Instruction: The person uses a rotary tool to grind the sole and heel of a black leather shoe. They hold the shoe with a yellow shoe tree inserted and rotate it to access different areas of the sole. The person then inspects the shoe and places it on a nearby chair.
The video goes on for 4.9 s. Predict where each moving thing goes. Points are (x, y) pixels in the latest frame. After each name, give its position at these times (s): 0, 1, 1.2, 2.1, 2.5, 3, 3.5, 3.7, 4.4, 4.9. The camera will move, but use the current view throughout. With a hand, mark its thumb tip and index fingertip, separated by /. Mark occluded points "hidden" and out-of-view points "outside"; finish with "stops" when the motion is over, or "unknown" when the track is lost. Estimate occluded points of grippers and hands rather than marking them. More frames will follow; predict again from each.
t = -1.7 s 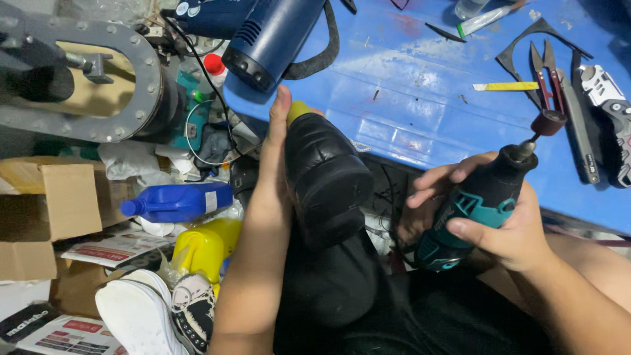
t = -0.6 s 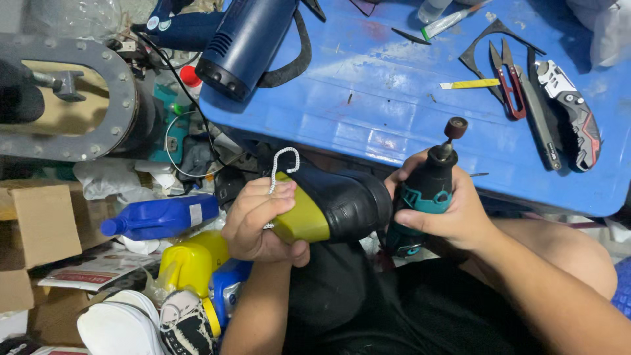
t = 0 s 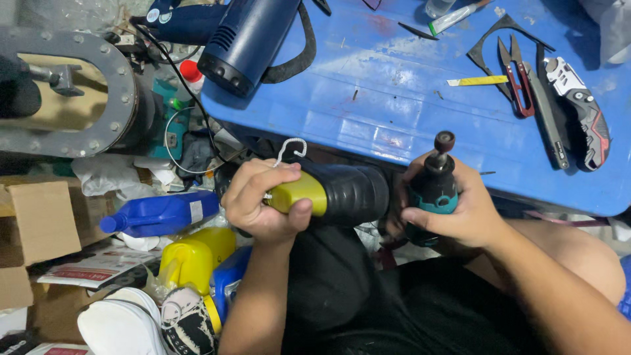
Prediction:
black leather shoe with yellow shoe tree: (330, 194) (321, 195) (320, 195) (322, 193) (322, 193) (323, 191) (319, 176) (318, 164) (311, 156) (307, 163)
teal and black rotary tool: (432, 195) (420, 209) (421, 211) (426, 212) (421, 210) (421, 215) (430, 205) (435, 199) (444, 193) (442, 188)
left hand: (313, 200)/(293, 171) (298, 189)/(283, 167) (298, 188)/(283, 166) (299, 185)/(284, 166) (297, 184)/(284, 165) (299, 183)/(284, 164) (291, 143)/(281, 148) (306, 101)/(292, 125) (321, 97)/(295, 105) (317, 79)/(291, 91)
right hand: (407, 219)/(411, 182) (409, 231)/(400, 198) (410, 234)/(401, 203) (413, 237)/(401, 205) (410, 232)/(403, 197) (411, 237)/(402, 210) (413, 226)/(409, 191) (412, 220)/(415, 187) (418, 213)/(432, 185) (431, 211)/(443, 163)

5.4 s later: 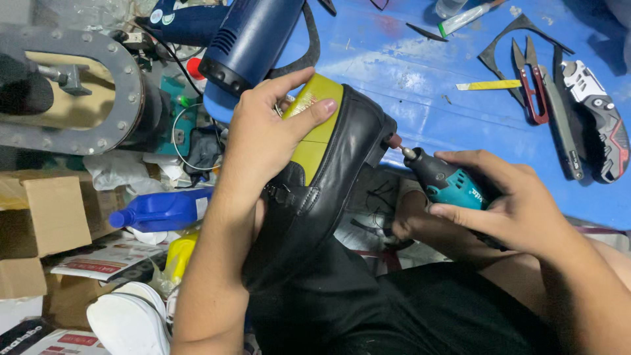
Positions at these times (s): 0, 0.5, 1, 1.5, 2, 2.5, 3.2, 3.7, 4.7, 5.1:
black leather shoe with yellow shoe tree: (317, 177) (317, 180) (317, 180) (318, 182) (317, 181) (307, 174) (308, 165) (277, 150) (344, 41) (347, 47)
teal and black rotary tool: (454, 189) (455, 189) (450, 195) (444, 203) (442, 201) (462, 192) (472, 182) (481, 181) (471, 136) (470, 132)
left hand: (331, 107)/(310, 71) (330, 108)/(307, 72) (329, 109)/(307, 72) (330, 110)/(307, 73) (328, 109)/(307, 74) (306, 101)/(299, 72) (292, 173)/(302, 138) (307, 152)/(302, 95) (325, 115)/(331, 14) (324, 123)/(331, 26)
right hand: (438, 215)/(444, 163) (440, 214)/(446, 163) (437, 222)/(439, 170) (433, 230)/(434, 177) (429, 230)/(430, 177) (446, 214)/(454, 159) (458, 203)/(466, 146) (464, 203)/(474, 144) (451, 167)/(457, 102) (451, 165)/(454, 95)

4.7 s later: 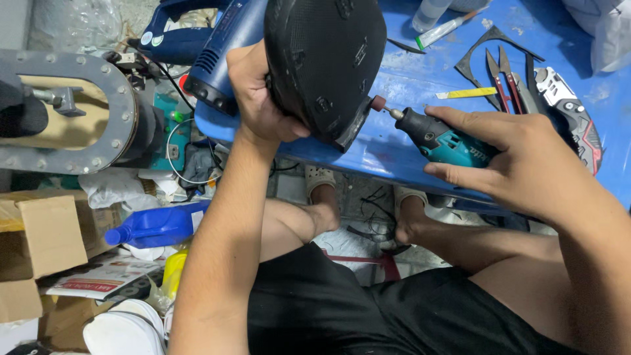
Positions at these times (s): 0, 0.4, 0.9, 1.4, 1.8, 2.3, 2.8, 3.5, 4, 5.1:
black leather shoe with yellow shoe tree: (325, 64) (328, 69) (335, 67) (340, 66) (349, 70) (349, 71) (349, 71) (344, 71) (341, 70) (338, 73)
teal and black rotary tool: (452, 145) (450, 141) (450, 142) (468, 135) (467, 138) (457, 136) (454, 139) (455, 138) (448, 148) (438, 170)
left hand: (310, 132)/(313, 40) (309, 140)/(314, 50) (315, 139)/(315, 49) (324, 136)/(312, 30) (338, 151)/(322, 30) (341, 144)/(315, 28) (339, 146)/(317, 31) (337, 144)/(312, 31) (333, 153)/(315, 32) (337, 155)/(310, 33)
right hand: (435, 175)/(436, 113) (435, 173)/(433, 108) (435, 173)/(431, 109) (451, 167)/(452, 104) (454, 171)/(446, 100) (448, 171)/(438, 100) (445, 173)/(433, 108) (443, 171)/(436, 103) (437, 183)/(429, 119) (423, 202)/(411, 136)

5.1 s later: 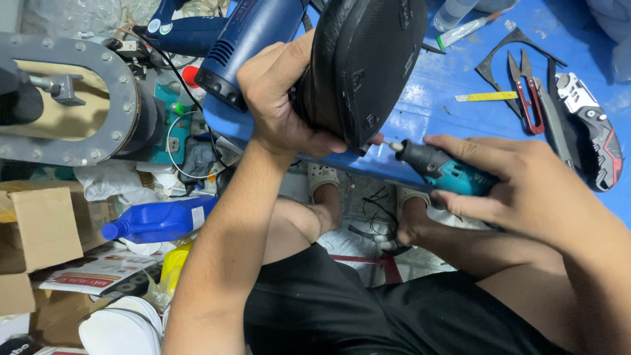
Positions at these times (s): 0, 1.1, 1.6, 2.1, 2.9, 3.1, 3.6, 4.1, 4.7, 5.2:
black leather shoe with yellow shoe tree: (362, 69) (367, 74) (361, 75) (357, 77) (344, 83) (342, 82) (322, 76) (365, 88) (369, 114) (369, 114)
teal and black rotary tool: (454, 174) (457, 172) (465, 181) (463, 153) (494, 174) (532, 169) (578, 166) (559, 147) (591, 141) (527, 140)
left hand: (356, 156)/(333, 25) (376, 151)/(339, 33) (372, 155)/(335, 36) (366, 160)/(338, 48) (355, 160)/(326, 41) (356, 160)/(328, 42) (340, 140)/(310, 51) (372, 123)/(328, 62) (480, 170)/(470, 123) (393, 143)/(385, 64)
right hand: (437, 206)/(427, 137) (451, 203)/(439, 136) (453, 213)/(440, 141) (451, 186)/(447, 118) (479, 210)/(474, 141) (510, 191)/(512, 120) (619, 125)/(572, 103) outside/(572, 83) (620, 92)/(606, 82) (484, 133)/(542, 96)

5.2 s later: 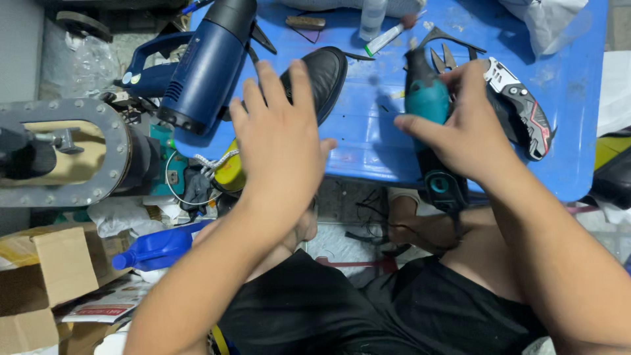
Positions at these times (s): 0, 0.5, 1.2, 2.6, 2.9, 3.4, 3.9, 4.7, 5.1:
black leather shoe with yellow shoe tree: (301, 99) (277, 118) (341, 178) (350, 201) (349, 206) (343, 197) stops
teal and black rotary tool: (431, 118) (387, 91) (398, 114) stops
left hand: (326, 139)/(297, 73) (306, 162)/(263, 95) (309, 184)/(318, 141) (323, 186)/(299, 158) (333, 200)/(297, 161) (365, 232)/(298, 131) (363, 235)/(320, 150) (311, 184)/(313, 153) (317, 185)/(310, 135)
right hand: (401, 119)/(446, 79) (384, 120)/(392, 75) (385, 175)/(358, 161) (391, 195)/(355, 192) (393, 203)/(353, 194) (366, 257)/(352, 169) (369, 255)/(360, 181) (364, 258)/(355, 183) (359, 252)/(354, 179)

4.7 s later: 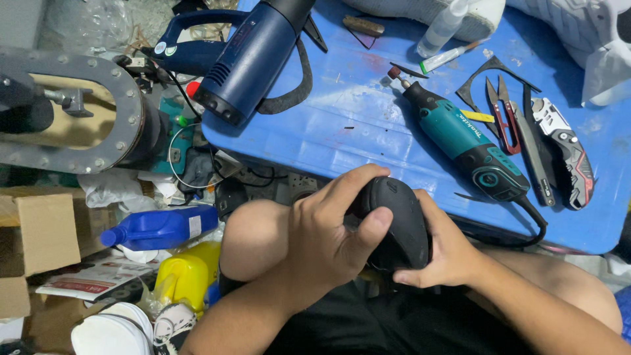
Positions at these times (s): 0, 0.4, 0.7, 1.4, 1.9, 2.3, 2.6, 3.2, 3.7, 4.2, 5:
black leather shoe with yellow shoe tree: (396, 227) (393, 223) (395, 234) (397, 243) (397, 219) (394, 215) (374, 199) (399, 198) (413, 202) (419, 210) (421, 248)
left hand: (388, 210)/(381, 172) (391, 210)/(378, 151) (413, 251)/(370, 146) (398, 230)/(351, 134) (383, 227)/(384, 174) (358, 211)/(368, 163) (371, 215)/(364, 156) (406, 254)/(328, 117) (415, 253)/(345, 108) (414, 256)/(355, 125) (433, 262)/(416, 187)
right hand: (398, 279)/(392, 199) (395, 274)/(393, 195) (406, 276)/(381, 201) (409, 269)/(380, 199) (428, 243)/(406, 163) (428, 228)/(417, 155) (415, 228)/(419, 159) (493, 244)/(419, 195) (467, 232)/(445, 200) (467, 246)/(465, 223) (447, 251)/(451, 245)

